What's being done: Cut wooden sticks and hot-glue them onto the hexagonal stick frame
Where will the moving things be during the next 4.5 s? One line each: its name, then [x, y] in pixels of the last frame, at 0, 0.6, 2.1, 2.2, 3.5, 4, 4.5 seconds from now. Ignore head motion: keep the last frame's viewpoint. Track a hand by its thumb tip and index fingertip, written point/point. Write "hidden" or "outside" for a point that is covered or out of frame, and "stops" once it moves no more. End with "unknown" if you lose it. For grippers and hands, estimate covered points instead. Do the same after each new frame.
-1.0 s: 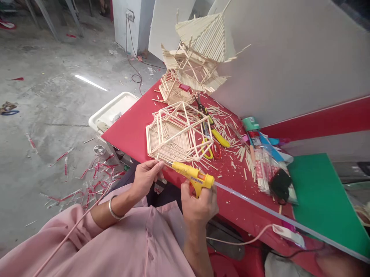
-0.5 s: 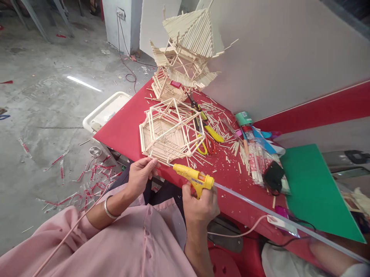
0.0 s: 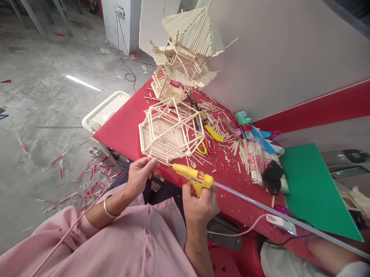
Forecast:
left hand: [157, 158]/[158, 166] [157, 158]/[158, 166] [158, 158]/[157, 167] [158, 158]/[157, 167] [146, 155]/[145, 156] stops
right hand: [193, 180]/[198, 180] [191, 178]/[198, 183] [169, 169]/[171, 164] stops

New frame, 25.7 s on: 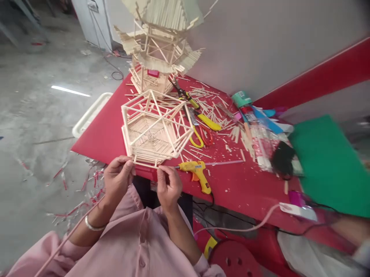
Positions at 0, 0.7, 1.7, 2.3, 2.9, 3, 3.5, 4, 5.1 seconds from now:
yellow hot glue gun: [197, 172] [197, 172] [197, 172] [197, 172] [208, 165] [226, 166] [250, 176] [241, 169] [235, 179]
left hand: [132, 161]/[131, 163] [132, 161]/[131, 163] [124, 162]/[128, 166] [126, 170]/[123, 167] [163, 192]/[163, 192] [169, 191]/[170, 192] [198, 180]/[195, 181] [220, 164]/[220, 165] [161, 179]/[155, 187]
right hand: [160, 171]/[158, 168] [161, 171]/[158, 168] [167, 179]/[162, 175] [192, 187]/[189, 179] [210, 180]/[212, 171] [220, 181]/[226, 172] [241, 187]/[245, 179] [234, 178]/[236, 171] [163, 184]/[160, 182]

